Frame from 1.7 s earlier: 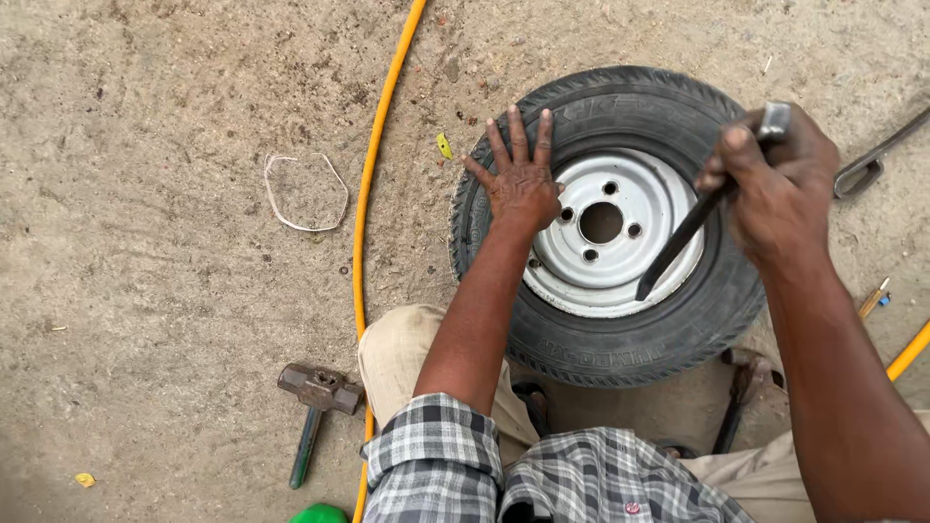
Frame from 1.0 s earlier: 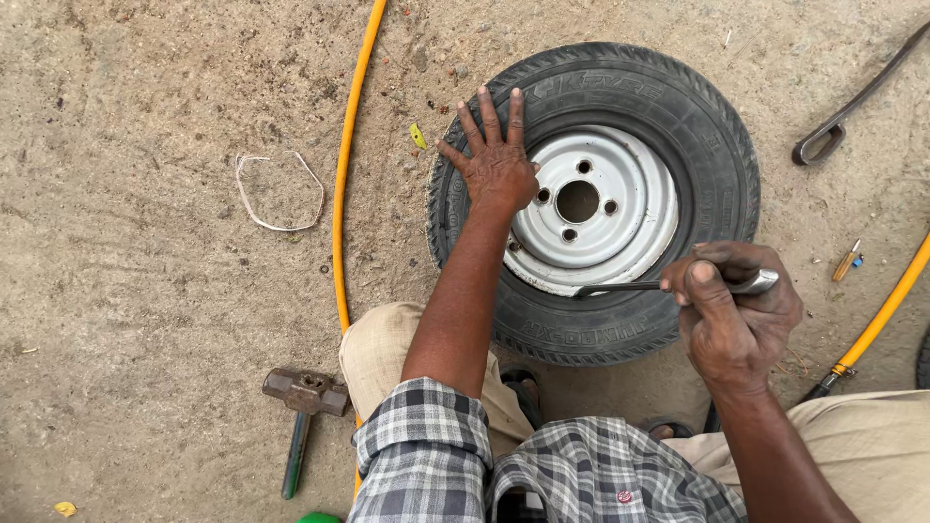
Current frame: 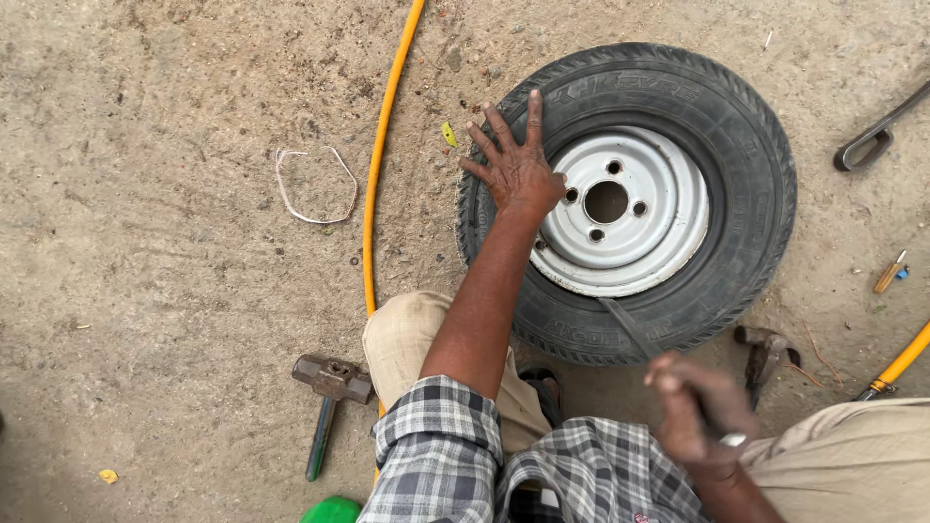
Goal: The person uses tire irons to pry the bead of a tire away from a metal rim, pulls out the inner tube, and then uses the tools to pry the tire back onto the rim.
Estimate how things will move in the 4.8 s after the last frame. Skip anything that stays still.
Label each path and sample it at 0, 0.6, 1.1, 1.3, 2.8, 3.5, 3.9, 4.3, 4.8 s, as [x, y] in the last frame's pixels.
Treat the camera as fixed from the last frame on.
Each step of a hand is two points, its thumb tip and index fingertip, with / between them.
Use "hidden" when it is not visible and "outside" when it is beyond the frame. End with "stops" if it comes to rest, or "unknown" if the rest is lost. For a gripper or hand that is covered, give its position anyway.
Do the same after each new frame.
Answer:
black tire on white metal rim: [625, 203] [619, 223] [613, 212] [614, 205] [627, 222] [640, 219] [630, 216] stops
flat steel tire iron: [654, 357] [608, 214] [928, 213] [842, 344] [802, 371] stops
left hand: [563, 187]/[534, 90] [551, 203]/[526, 105] [553, 188]/[520, 92] [570, 182]/[522, 84] [514, 234]/[451, 181] [650, 231]/[649, 185] [649, 240]/[647, 195] [652, 232]/[650, 186] [656, 241]/[653, 196]
right hand: [674, 372]/[666, 370] [608, 128]/[633, 115] outside [846, 269]/[875, 263] [734, 176]/[811, 100] [845, 241]/[786, 234] [824, 221]/[786, 230] [815, 204]/[792, 214] [821, 189]/[789, 210]

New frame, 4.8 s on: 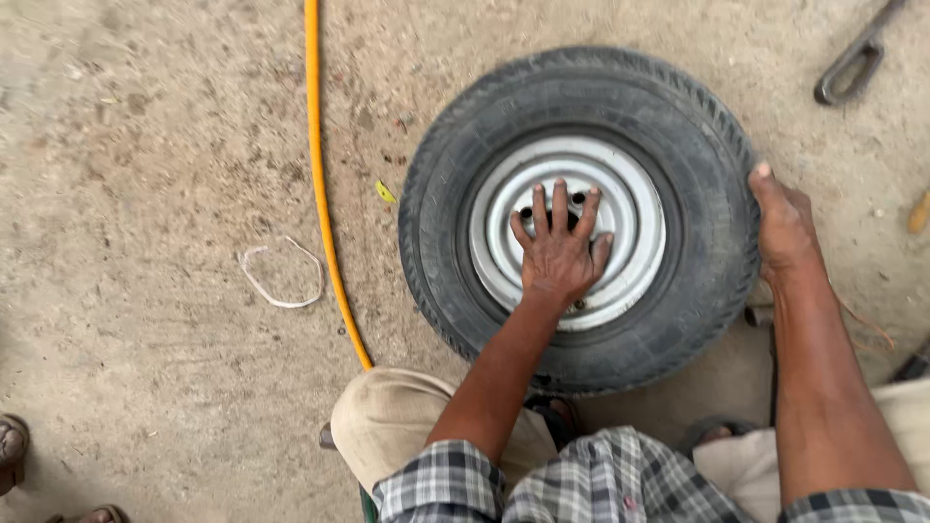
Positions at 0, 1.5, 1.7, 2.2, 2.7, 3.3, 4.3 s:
black tire on white metal rim: [578, 221] [568, 232] [585, 231] [583, 228] [586, 237] [570, 216] [567, 240]
small yellow-handled valve tool: [920, 212] [694, 262] [624, 292] [596, 293] [588, 312] [581, 308] [591, 321]
left hand: [611, 247]/[598, 202] [603, 249]/[594, 201] [581, 277]/[588, 221] [577, 280]/[586, 226] [592, 279]/[578, 233] [582, 264]/[568, 223] [489, 344]/[493, 362]
right hand: [762, 165]/[744, 181] [704, 268]/[702, 259] [612, 299]/[623, 291] [584, 295]/[602, 289] [589, 310]/[600, 285] [587, 308]/[603, 299] [604, 318]/[617, 307]

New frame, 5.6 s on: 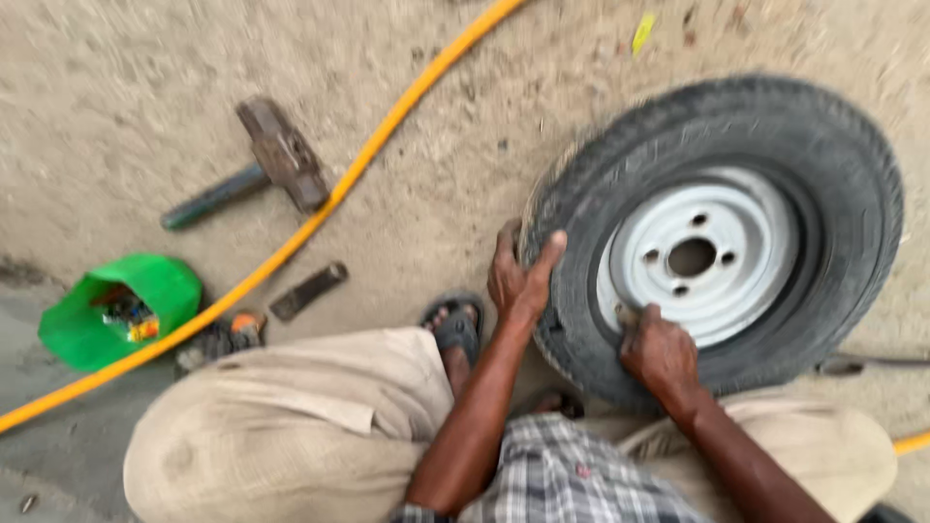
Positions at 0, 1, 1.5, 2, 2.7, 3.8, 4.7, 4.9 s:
black tire on white metal rim: [709, 244] [697, 259] [701, 255] [704, 237] [685, 228] [698, 235] [691, 253] [690, 228]
left hand: [559, 239]/[515, 221] [545, 240]/[502, 225] [545, 248]/[504, 228] [548, 236]/[511, 216] [552, 232]/[511, 206] [561, 197]/[531, 168] [565, 170]/[520, 135] [564, 159]/[521, 131]
right hand: [624, 320]/[644, 320] [634, 317]/[651, 320] [626, 314]/[639, 301] [608, 322]/[606, 291] [591, 338]/[609, 293] [564, 310]/[597, 284] [552, 285]/[580, 272] [565, 274]/[586, 261]

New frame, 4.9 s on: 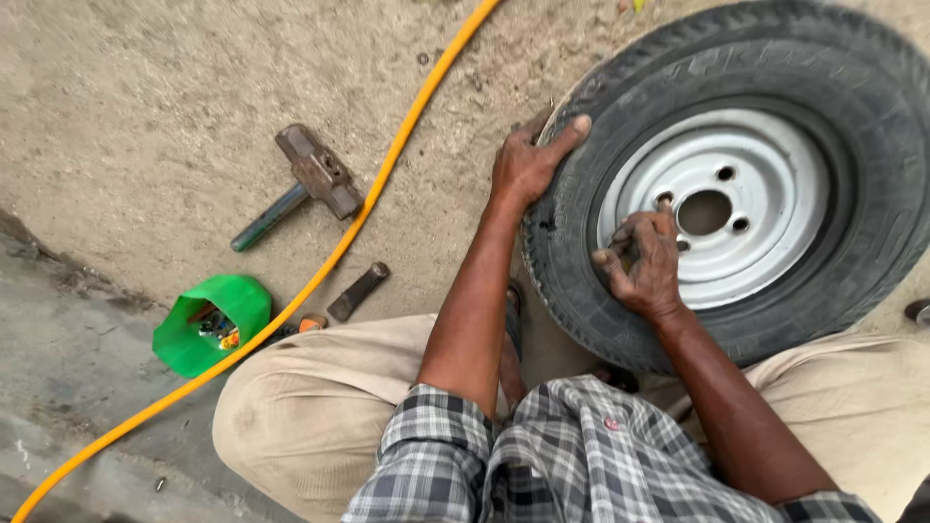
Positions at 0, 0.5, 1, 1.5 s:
black tire on white metal rim: [724, 189] [716, 192] [730, 181] [763, 149]
small yellow-handled valve tool: hidden [621, 257] [648, 268] hidden
left hand: [584, 137]/[543, 123] [577, 111]/[529, 109] [589, 79]/[532, 83] [668, 1]/outside
right hand: [599, 251]/[620, 237] [624, 271]/[636, 274] [666, 273]/[667, 280] outside

